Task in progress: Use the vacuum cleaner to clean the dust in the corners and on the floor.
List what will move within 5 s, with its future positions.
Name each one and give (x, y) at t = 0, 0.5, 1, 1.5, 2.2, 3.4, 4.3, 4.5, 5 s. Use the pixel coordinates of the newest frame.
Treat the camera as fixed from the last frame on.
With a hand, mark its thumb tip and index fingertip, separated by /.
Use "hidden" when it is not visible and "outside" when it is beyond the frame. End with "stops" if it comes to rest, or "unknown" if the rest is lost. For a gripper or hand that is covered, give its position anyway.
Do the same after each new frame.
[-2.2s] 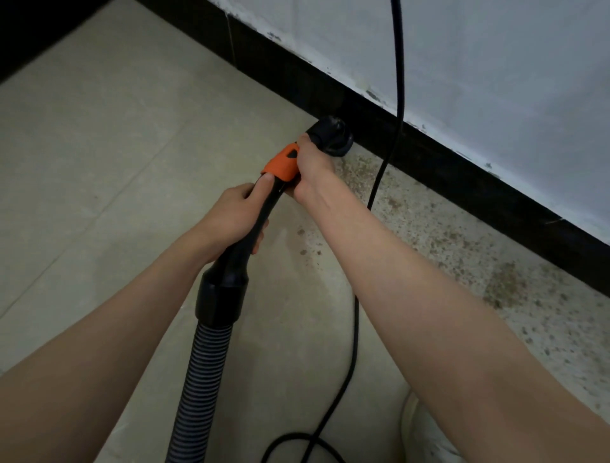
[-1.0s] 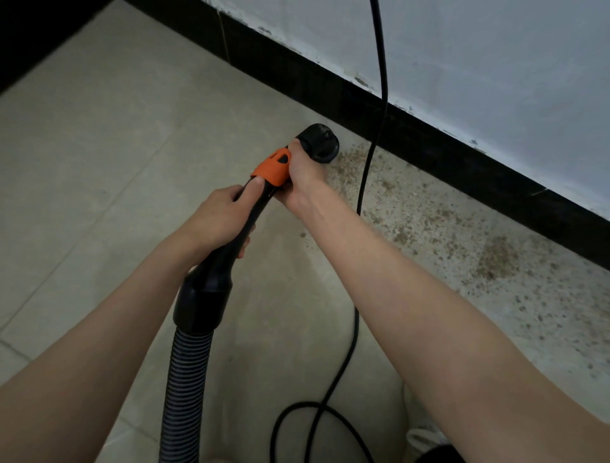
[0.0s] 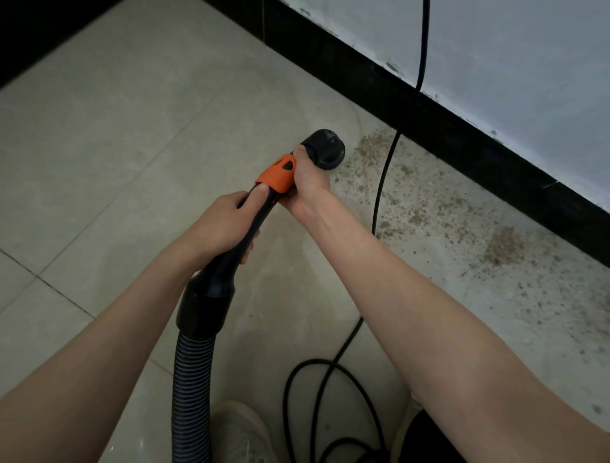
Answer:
black vacuum hose handle with orange collar and round brush: (266, 196) (244, 233) (253, 273) (213, 294) (231, 315) outside (273, 332) (269, 298) (261, 237)
left hand: (267, 183)/(262, 214) (244, 224)/(240, 254) (251, 268)/(249, 295) (211, 291)/(208, 317) (235, 308)/(229, 334) (185, 395)/(182, 431) (312, 280)/(300, 305) (305, 246)/(295, 271) (302, 197)/(288, 218)
right hand: (291, 150)/(285, 165) (272, 184)/(264, 198) (283, 219)/(274, 234) (249, 243)/(242, 255) (269, 247)/(266, 259) (199, 350)/(213, 356) (329, 254)/(326, 261) (322, 224)/(320, 233) (312, 173)/(314, 188)

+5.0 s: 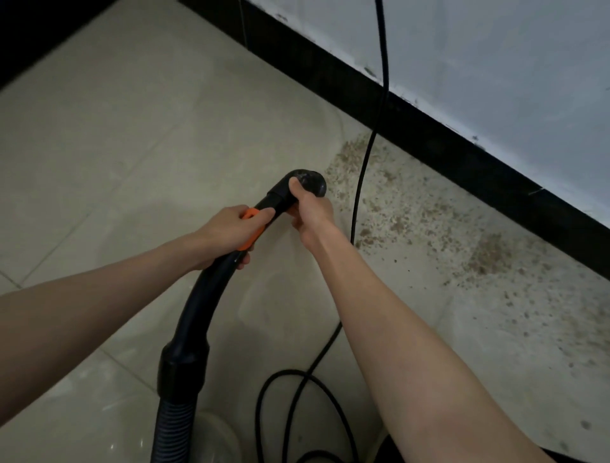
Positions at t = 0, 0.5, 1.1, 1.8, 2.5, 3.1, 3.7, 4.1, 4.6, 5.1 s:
black vacuum hose handle with orange collar and round brush: (235, 247) (247, 233) (263, 203) (293, 172) (299, 164) (283, 165) (302, 166) (257, 170) (285, 182) (250, 198)
left hand: (274, 208)/(261, 228) (286, 189)/(272, 209) (267, 198)/(266, 217) (299, 166)/(294, 188) (306, 155)/(296, 177) (292, 156)/(280, 179) (310, 160)/(300, 182) (267, 163)/(259, 188) (293, 175)/(282, 200) (257, 192)/(251, 217)
right hand: (287, 182)/(293, 196) (287, 187)/(280, 200) (298, 161)/(296, 169) (323, 141)/(323, 141) (334, 138)/(334, 140) (323, 144)/(318, 144) (338, 142)/(337, 145) (298, 147)/(295, 151) (321, 156)/(318, 157) (282, 166)/(281, 173)

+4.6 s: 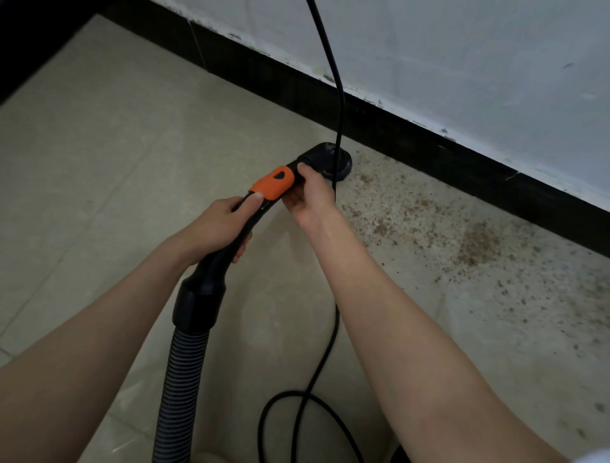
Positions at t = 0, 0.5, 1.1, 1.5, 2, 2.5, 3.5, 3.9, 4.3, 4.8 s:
black vacuum hose handle with orange collar and round brush: (256, 200) (222, 221) (226, 236) (232, 252) (221, 278) (242, 303) (265, 214) (275, 188) (299, 195) (278, 193)
left hand: (263, 193)/(255, 219) (227, 215)/(225, 241) (229, 231)/(226, 257) (235, 246)/(232, 273) (225, 275)/(221, 300) (246, 298)/(237, 323) (270, 207)/(267, 232) (280, 179)/(278, 204) (306, 188)/(298, 211) (284, 186)/(277, 212)
right hand: (291, 169)/(289, 169) (251, 185)/(253, 191) (257, 199)/(259, 206) (264, 213)/(267, 218) (254, 238)/(258, 240) (278, 264)/(281, 263) (293, 180)/(296, 183) (302, 156)/(305, 159) (326, 162)/(325, 168) (308, 161)/(307, 165)

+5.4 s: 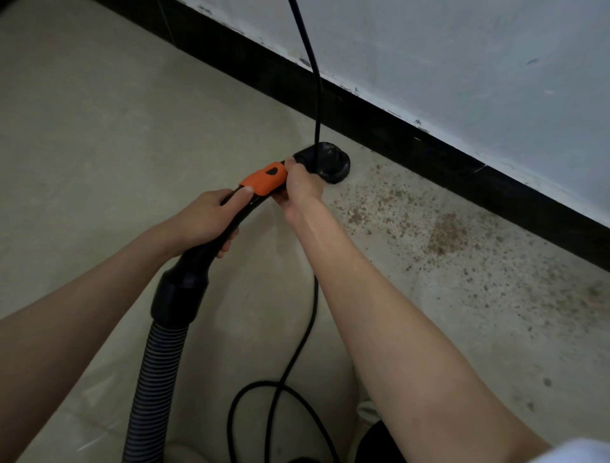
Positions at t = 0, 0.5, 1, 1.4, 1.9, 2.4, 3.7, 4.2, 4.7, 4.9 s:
black vacuum hose handle with orange collar and round brush: (246, 196) (244, 213) (244, 231) (225, 249) (240, 268) (234, 264) hidden hidden hidden hidden
left hand: (253, 187)/(246, 214) (249, 206)/(242, 232) (251, 226)/(242, 251) (229, 244)/(223, 270) (249, 264)/(238, 287) (238, 260)/(232, 284) unknown
right hand: (282, 164)/(285, 169) (282, 184)/(282, 188) (284, 204)/(282, 206) (266, 217)/(265, 221) (285, 239)/(281, 244) (273, 230)/(275, 234) unknown

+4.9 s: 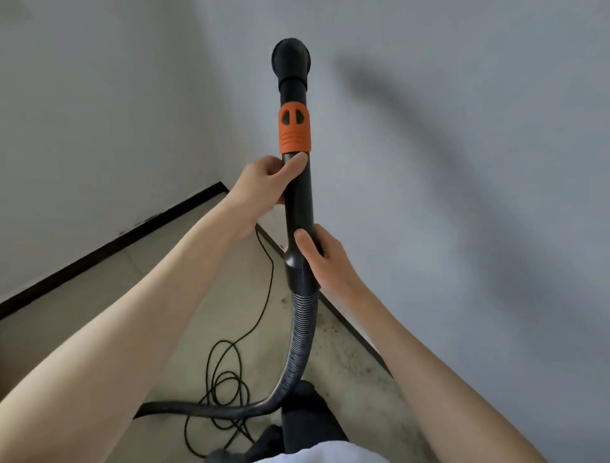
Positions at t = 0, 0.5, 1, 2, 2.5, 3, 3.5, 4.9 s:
black vacuum hose handle with orange collar and round brush: (296, 161) (375, 251) (437, 421) (347, 440) outside outside outside (305, 397)
left hand: (304, 157)/(300, 176) (389, 251)/(374, 254) (449, 425)/(441, 425) outside outside outside outside (306, 397)/(312, 399)
right hand: (293, 235)/(293, 247) (365, 324)/(365, 336) outside outside outside outside outside (321, 429)/(331, 432)

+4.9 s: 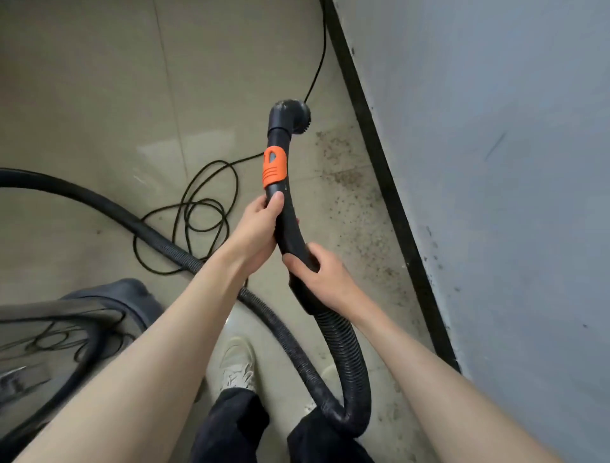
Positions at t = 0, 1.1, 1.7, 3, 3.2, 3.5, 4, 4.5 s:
black vacuum hose handle with orange collar and round brush: (278, 193) (295, 197) (310, 178) (341, 169) (342, 179) (341, 184) (306, 181) (334, 175)
left hand: (280, 196)/(289, 204) (293, 188)/(295, 196) (311, 171)/(316, 179) (344, 161)/(345, 169) (344, 169)/(345, 176) (342, 176)/(343, 182) (305, 171)/(307, 176) (335, 167)/(334, 172)
right hand: (282, 255)/(297, 269) (307, 237)/(316, 236) (319, 215)/(327, 222) (339, 202)/(343, 213) (339, 212)/(345, 223) (338, 219)/(345, 228) (317, 217)/(325, 224) (336, 211)/(343, 222)

